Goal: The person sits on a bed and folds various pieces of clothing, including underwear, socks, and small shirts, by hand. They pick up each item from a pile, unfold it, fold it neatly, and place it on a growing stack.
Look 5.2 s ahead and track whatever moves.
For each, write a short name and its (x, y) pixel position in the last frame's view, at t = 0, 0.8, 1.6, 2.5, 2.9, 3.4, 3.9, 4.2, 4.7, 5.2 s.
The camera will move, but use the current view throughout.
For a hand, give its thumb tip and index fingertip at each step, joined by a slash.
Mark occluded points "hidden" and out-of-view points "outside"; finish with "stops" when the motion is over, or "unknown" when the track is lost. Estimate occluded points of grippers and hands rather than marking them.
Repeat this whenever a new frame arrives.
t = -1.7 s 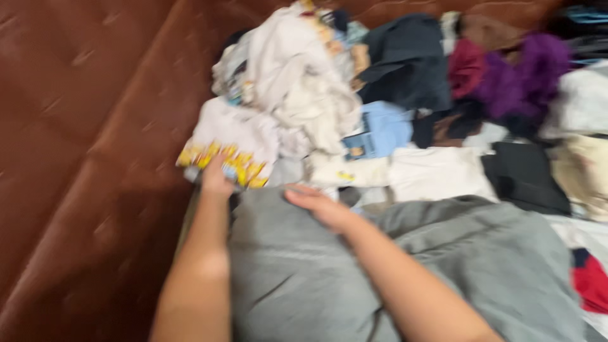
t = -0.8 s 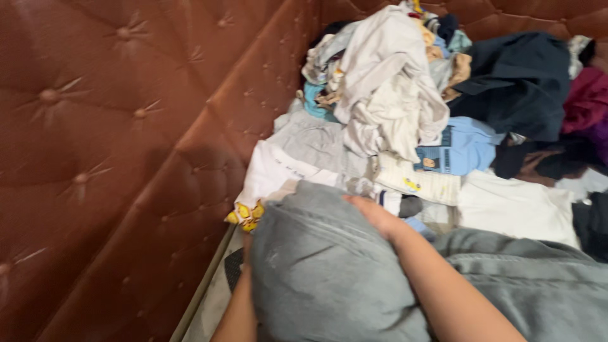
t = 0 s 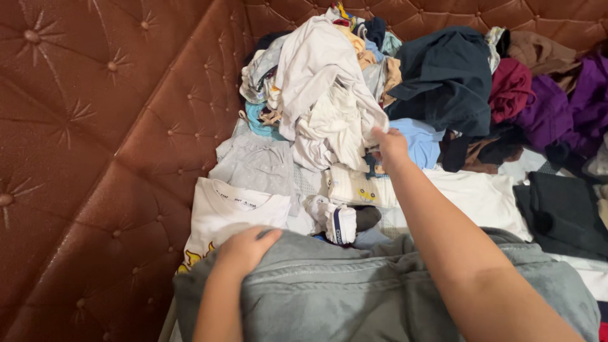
gray blanket: (371, 294) (416, 332) stops
white tank top: (321, 68) (483, 97) (429, 157) (413, 107) (410, 107) (413, 126) (446, 194) (438, 190) (437, 195) (397, 164)
left hand: (280, 234)/(268, 233) (399, 163)/(363, 117) (250, 133)/(275, 128) (241, 77)/(249, 61) (226, 45)/(240, 49) (223, 42)/(224, 26) (457, 168)/(457, 136) (440, 189)/(441, 144) (380, 208)/(366, 209) (323, 142)/(311, 117)
right hand: (375, 126)/(378, 129) outside outside outside outside outside (445, 143)/(442, 117) (467, 125)/(465, 110) (545, 114)/(532, 113) (509, 75)/(493, 75)

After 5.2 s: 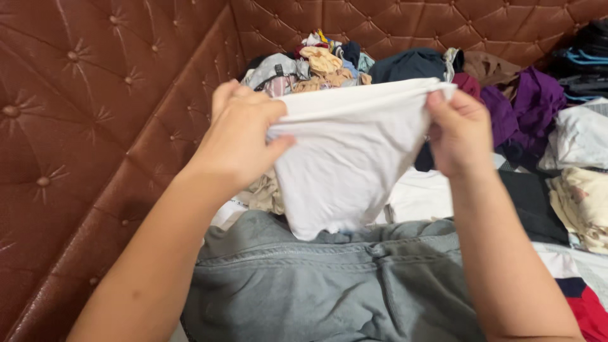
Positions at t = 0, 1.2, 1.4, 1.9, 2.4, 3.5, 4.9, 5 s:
white tank top: (347, 157) (266, 286) (261, 266) (272, 257) (319, 248) (445, 201) (453, 195) (453, 195)
cream tank top: (264, 192) (264, 192) (264, 192) (264, 192) (264, 192) (264, 192) (320, 178) (333, 177)
left hand: (292, 145)/(282, 126) (204, 309)/(215, 286) (242, 228)/(247, 210) (270, 246)/(261, 227) (263, 232)/(256, 198) (390, 205)/(388, 174) (298, 148)/(298, 136) (302, 145)/(312, 126)
right hand: (433, 91)/(423, 92) (363, 296)/(354, 285) (335, 236)/(338, 222) (276, 277)/(283, 240) (303, 244)/(306, 221) (463, 213)/(477, 186) (359, 219)/(352, 212) (358, 216)/(349, 205)

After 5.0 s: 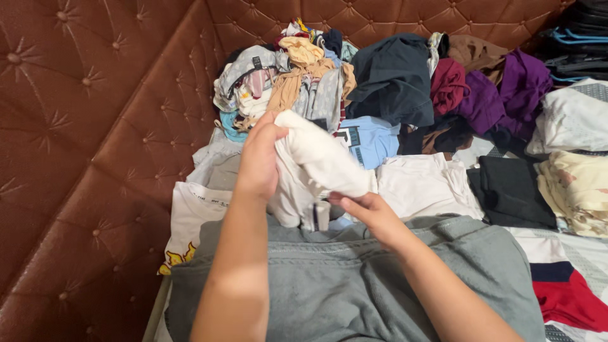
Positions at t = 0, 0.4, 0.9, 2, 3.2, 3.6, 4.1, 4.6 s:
cream tank top: (313, 166) (315, 156) (337, 181) (330, 183) (309, 74) (305, 60) (289, 257) (298, 184)
left hand: (280, 132)/(291, 112) (263, 105)/(290, 84) (301, 151)/(315, 143) (275, 144)/(276, 129) outside (7, 37)/(4, 22) (122, 84)/(145, 81) (185, 199)/(222, 204)
right hand: (344, 204)/(335, 193) (328, 212)/(319, 171) (357, 166)/(347, 146) (426, 152)/(422, 135) unknown

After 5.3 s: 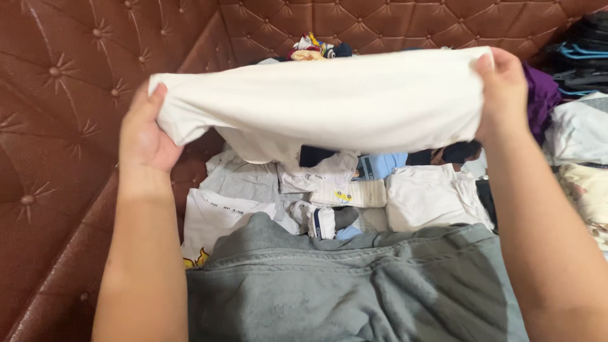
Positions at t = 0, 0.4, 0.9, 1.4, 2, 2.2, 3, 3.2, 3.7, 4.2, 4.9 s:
cream tank top: (328, 103) (344, 117) (349, 156) (328, 140) (359, 180) (383, 175) (293, 153) (256, 261) (257, 267) (254, 264) (279, 255)
left hand: (158, 88)/(168, 77) (158, 85)/(137, 59) (168, 99)/(157, 80) (411, 175)/(351, 125) (367, 163)/(351, 128) (348, 213)/(331, 174) (185, 179)/(187, 175) (158, 337)/(170, 324) (206, 266)/(202, 256) (277, 279)/(265, 248) (252, 232)/(230, 201)
right hand: (484, 59)/(479, 54) (536, 78)/(545, 45) (536, 105)/(535, 84) (353, 175)/(354, 129) (390, 119)/(383, 104) (444, 99)/(439, 86) (403, 136)/(398, 126) (394, 263)/(391, 264) (323, 225)/(319, 209) (268, 293)/(267, 246) (305, 239)/(297, 214)

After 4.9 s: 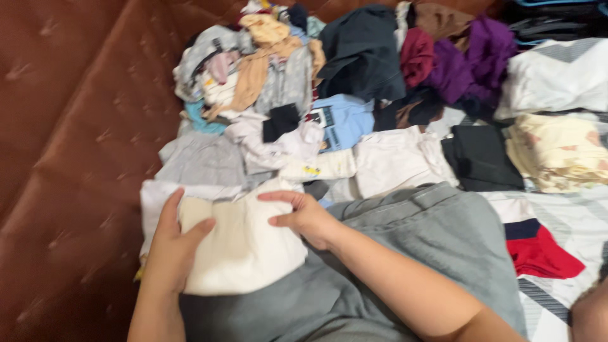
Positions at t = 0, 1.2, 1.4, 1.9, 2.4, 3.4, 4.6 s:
cream tank top: (242, 242) (405, 158) (400, 158) (396, 162) stops
small white tank top: (274, 144) (274, 144) (274, 144) (280, 138) (299, 123) (276, 115) (236, 135)
black sock: (281, 123) (281, 123) (281, 123) (281, 123) (260, 116) hidden hidden
left hand: (213, 220)/(185, 190) (398, 198)/(391, 162) (380, 203)/(383, 181) (271, 162)/(249, 139) (263, 131)/(257, 123) (229, 92)/(258, 96) (134, 111)/(143, 108)
right hand: (273, 221)/(262, 195) (391, 202)/(402, 155) (393, 204)/(399, 149) (318, 153)/(314, 138) (329, 111)/(325, 107) (355, 95)/(314, 112) (348, 64)/(337, 69)

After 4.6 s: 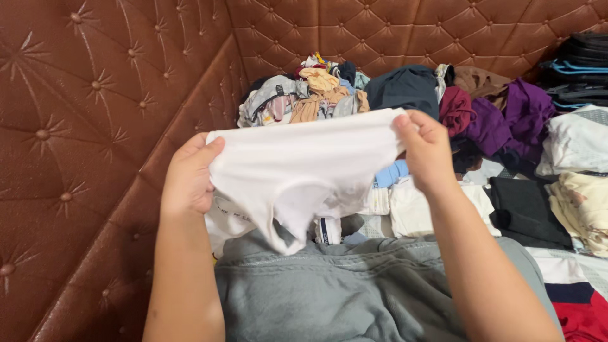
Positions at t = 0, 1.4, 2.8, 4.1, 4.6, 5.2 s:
small white tank top: (304, 166) (344, 107) (340, 124) (317, 157) (355, 189) (319, 172)
left hand: (221, 140)/(227, 138) (174, 98)/(184, 91) (207, 123)/(216, 90) (340, 188)/(333, 157) (359, 203)/(350, 161) (264, 153)/(255, 153)
right hand: (399, 118)/(389, 121) (523, 74)/(524, 59) (499, 102)/(496, 84) (339, 199)/(334, 163) (376, 158)/(374, 146) (381, 123)/(374, 117)

